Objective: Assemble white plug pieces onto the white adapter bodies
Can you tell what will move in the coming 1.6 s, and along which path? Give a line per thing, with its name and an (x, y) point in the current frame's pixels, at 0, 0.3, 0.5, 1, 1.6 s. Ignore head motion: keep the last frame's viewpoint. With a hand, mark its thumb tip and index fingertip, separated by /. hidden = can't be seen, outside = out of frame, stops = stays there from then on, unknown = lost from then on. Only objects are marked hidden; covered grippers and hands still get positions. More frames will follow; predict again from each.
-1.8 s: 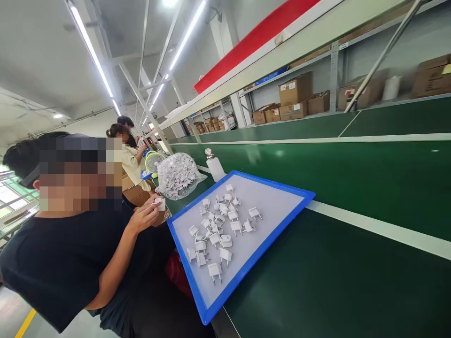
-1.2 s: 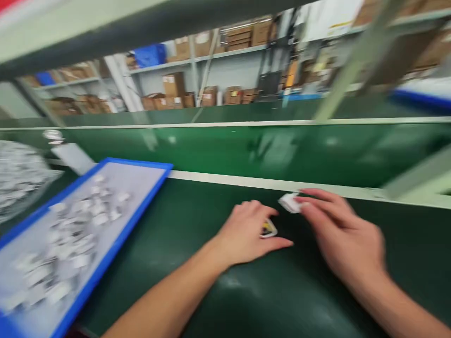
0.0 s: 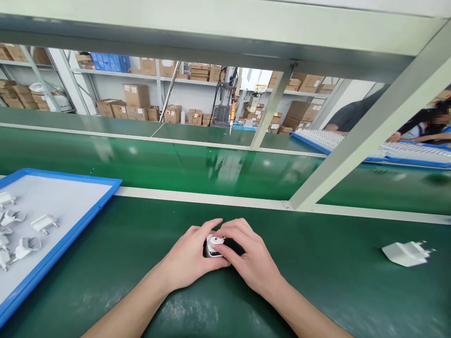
white two-pin plug piece: (216, 243) (217, 243) (216, 245) (215, 243) (211, 232)
left hand: (228, 260)/(222, 220) (227, 260)/(223, 222) (227, 260)/(224, 223) (227, 258)/(224, 222) (226, 245)/(215, 214)
right hand: (219, 242)/(214, 240) (222, 242)/(217, 243) (221, 243)/(216, 244) (219, 242)/(216, 245) (209, 267)/(204, 241)

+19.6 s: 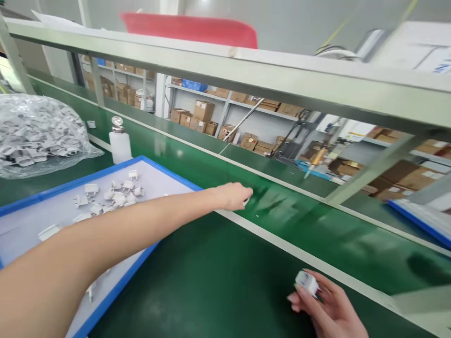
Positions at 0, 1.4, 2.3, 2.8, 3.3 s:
white two-pin plug piece: (307, 283) (295, 300) (294, 300) (293, 293) (295, 291)
white adapter body: (246, 201) (279, 298) (281, 301) (283, 295) (283, 293)
left hand: (242, 209)/(242, 201) (298, 327)/(278, 297) (301, 331)/(279, 298) (300, 321)/(282, 293) (299, 319)/(281, 290)
right hand: (302, 285)/(307, 273) (307, 299)/(296, 297) (307, 300)/(296, 301) (304, 300)/(293, 295) (293, 297)/(287, 290)

